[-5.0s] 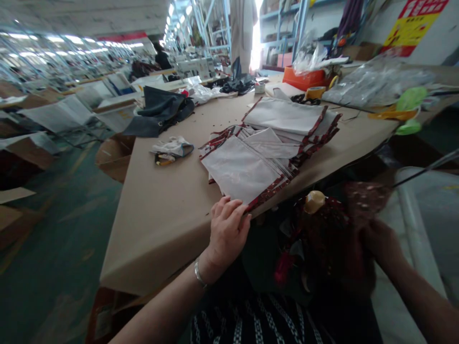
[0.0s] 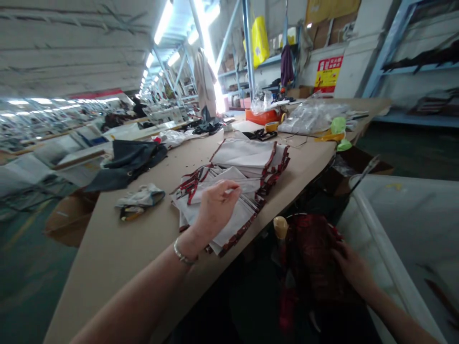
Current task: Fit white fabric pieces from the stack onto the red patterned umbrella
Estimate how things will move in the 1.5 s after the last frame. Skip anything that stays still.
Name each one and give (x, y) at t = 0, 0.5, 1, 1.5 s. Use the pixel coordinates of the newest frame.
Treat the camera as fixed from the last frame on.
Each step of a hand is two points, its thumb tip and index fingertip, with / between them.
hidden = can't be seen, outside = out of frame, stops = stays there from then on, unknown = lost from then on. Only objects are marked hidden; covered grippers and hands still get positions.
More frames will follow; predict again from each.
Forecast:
red patterned fabric pouch with white lining: (228, 189) (234, 187) (244, 222) (240, 208)
left hand: (239, 190)/(241, 191) (250, 191)/(253, 195) (231, 301)/(239, 295) (232, 258)/(230, 242)
right hand: (333, 248)/(332, 244) (307, 238)/(305, 222) (281, 191)/(276, 187) (268, 197)/(260, 196)

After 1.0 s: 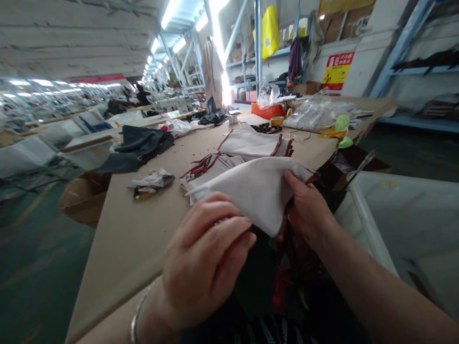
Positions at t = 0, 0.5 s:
left hand: (247, 234)/(255, 225) (239, 227)/(238, 213)
right hand: (284, 171)/(279, 169) (271, 180)/(264, 179)

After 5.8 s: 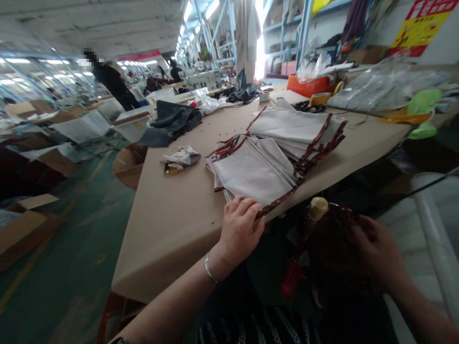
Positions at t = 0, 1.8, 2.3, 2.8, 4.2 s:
red patterned fabric pouch with white lining: (251, 176) (352, 265) (319, 212) (323, 222) (356, 99)
left hand: (261, 215)/(263, 208) (339, 283)/(319, 282) (303, 202)/(304, 206) (301, 213)/(302, 206) (285, 130)/(296, 124)

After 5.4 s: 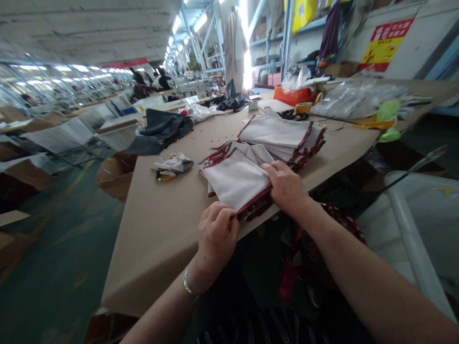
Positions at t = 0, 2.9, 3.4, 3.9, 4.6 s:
red patterned fabric pouch with white lining: (237, 181) (290, 209) (334, 174) (332, 199) (328, 241)
left hand: (231, 216)/(236, 219) (288, 215)/(288, 213) (318, 211)/(306, 203) (228, 189)/(234, 183) (232, 186)/(238, 179)
right hand: (270, 183)/(260, 171) (305, 222)/(302, 224) (326, 191)/(320, 191) unknown

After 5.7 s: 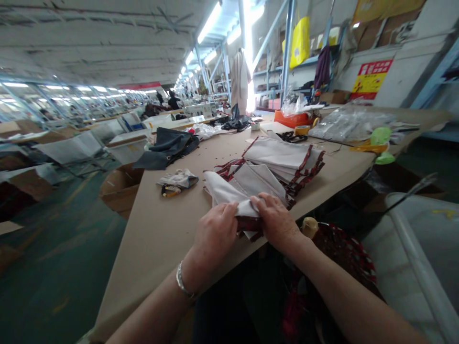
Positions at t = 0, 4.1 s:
red patterned fabric pouch with white lining: (240, 196) (347, 225)
left hand: (231, 217)/(239, 209) (355, 259)/(341, 236)
right hand: (263, 214)/(251, 200) (359, 223)/(355, 219)

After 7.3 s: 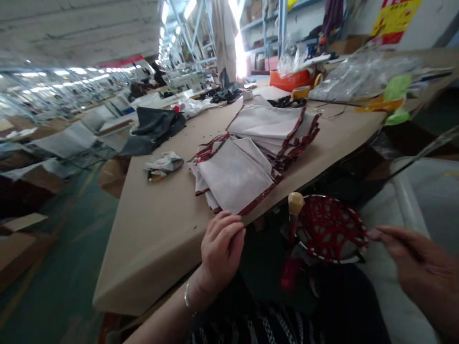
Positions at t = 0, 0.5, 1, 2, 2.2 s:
left hand: (244, 231)/(249, 226) (233, 216)/(237, 216) (235, 220)/(237, 218) (241, 218)/(239, 216) (239, 217)/(238, 216)
right hand: (361, 239)/(353, 232) (246, 217)/(240, 214) (246, 203)/(241, 202) (249, 211)/(244, 211) (247, 213)/(244, 213)

